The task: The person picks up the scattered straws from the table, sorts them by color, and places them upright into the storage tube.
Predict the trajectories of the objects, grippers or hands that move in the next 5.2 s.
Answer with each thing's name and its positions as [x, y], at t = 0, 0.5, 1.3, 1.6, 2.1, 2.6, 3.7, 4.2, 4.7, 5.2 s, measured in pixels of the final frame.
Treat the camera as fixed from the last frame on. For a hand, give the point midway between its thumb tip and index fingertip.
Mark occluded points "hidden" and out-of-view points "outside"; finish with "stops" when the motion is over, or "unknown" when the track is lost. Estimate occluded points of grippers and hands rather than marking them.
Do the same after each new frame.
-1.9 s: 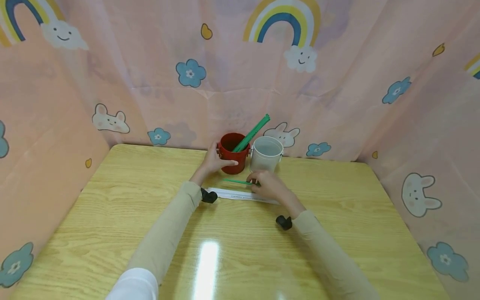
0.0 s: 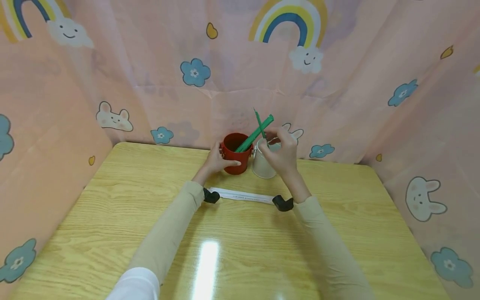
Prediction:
green straw: [264, 136] [263, 128] [256, 130] [253, 131] [253, 136] stops
left hand: [240, 151] [241, 151] [241, 151] [240, 151] [241, 151] [241, 152] [232, 165] [249, 182] [257, 194] [257, 196]
right hand: [270, 135] [271, 126] [263, 131] [259, 132] [258, 136] [264, 142] [283, 147] [281, 150] [278, 153] [278, 152]

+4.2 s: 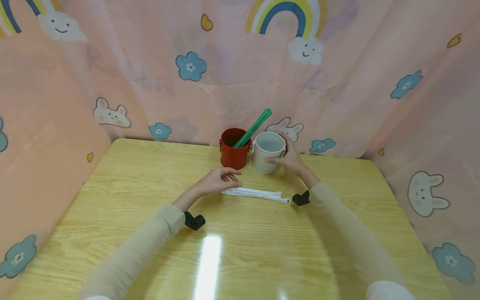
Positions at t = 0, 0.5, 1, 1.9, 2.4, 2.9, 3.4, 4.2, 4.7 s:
white wrapped straw with black tip mark: [252, 196] [252, 196] [252, 196] [249, 193] [245, 182] [246, 160] [248, 139] [261, 119] [270, 120]
left hand: [247, 178] [255, 190] [256, 192] [251, 192] [247, 184] [251, 164] [254, 146] [268, 124] [276, 123]

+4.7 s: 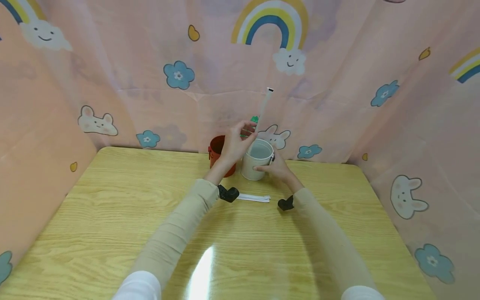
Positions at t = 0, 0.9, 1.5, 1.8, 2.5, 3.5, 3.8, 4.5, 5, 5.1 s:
white wrapped straw with black tip mark: [257, 127] [267, 148] stops
white wrapped straw: [240, 197] [240, 197] [240, 197] [240, 197] [240, 197] [240, 197] [230, 195] [229, 197] [230, 194] [231, 191]
white wrapped straw: [240, 195] [240, 195] [240, 195] [240, 195] [240, 195] [240, 195] [231, 194] [234, 182] stops
left hand: [263, 130] [271, 149] [269, 151] [266, 153] [256, 168] [244, 194] [242, 196] [243, 197] [243, 192] [242, 190]

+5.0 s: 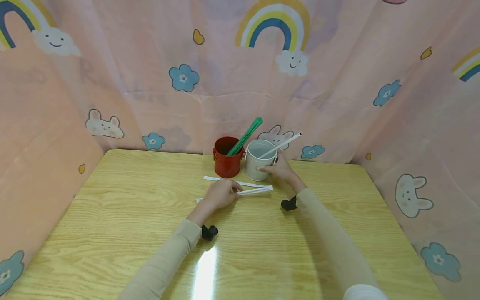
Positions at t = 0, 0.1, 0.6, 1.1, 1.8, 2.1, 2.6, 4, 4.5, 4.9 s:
white wrapped straw: [236, 194] [237, 192] [238, 183] [244, 175] [252, 157] [256, 146] [261, 132] [266, 140] [268, 146] [273, 150]
left hand: [247, 192] [247, 190] [249, 182] [254, 173] [260, 155] [263, 145] [268, 131] [273, 136] [276, 144] [275, 149]

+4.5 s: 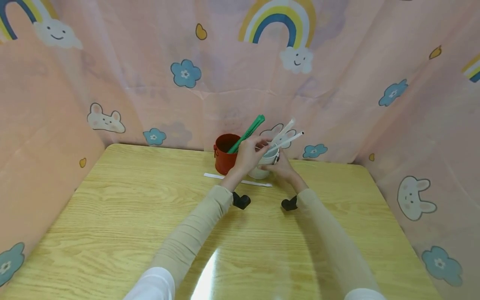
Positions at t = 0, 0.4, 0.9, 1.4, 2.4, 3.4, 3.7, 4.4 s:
white wrapped straw: [241, 181] [241, 181] [241, 181] [241, 181] [236, 184] [235, 187] [233, 185] [232, 177]
left hand: [278, 142] [277, 147] [266, 154] [257, 165] [244, 182] [244, 187] [242, 185] [240, 177]

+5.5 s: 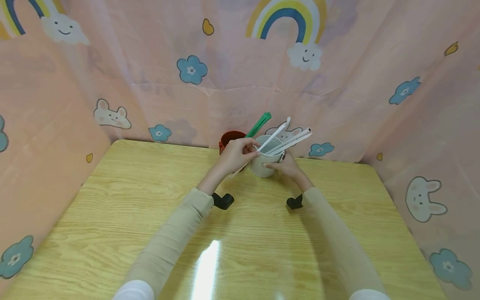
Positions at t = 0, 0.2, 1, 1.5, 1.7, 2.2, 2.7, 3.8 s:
white wrapped straw: [259, 149] [264, 142] [271, 122] [275, 133] [277, 128] [277, 137] [280, 143] [282, 145]
left hand: [267, 150] [271, 144] [279, 122] [282, 132] [283, 129] [285, 135] [285, 142] [271, 148]

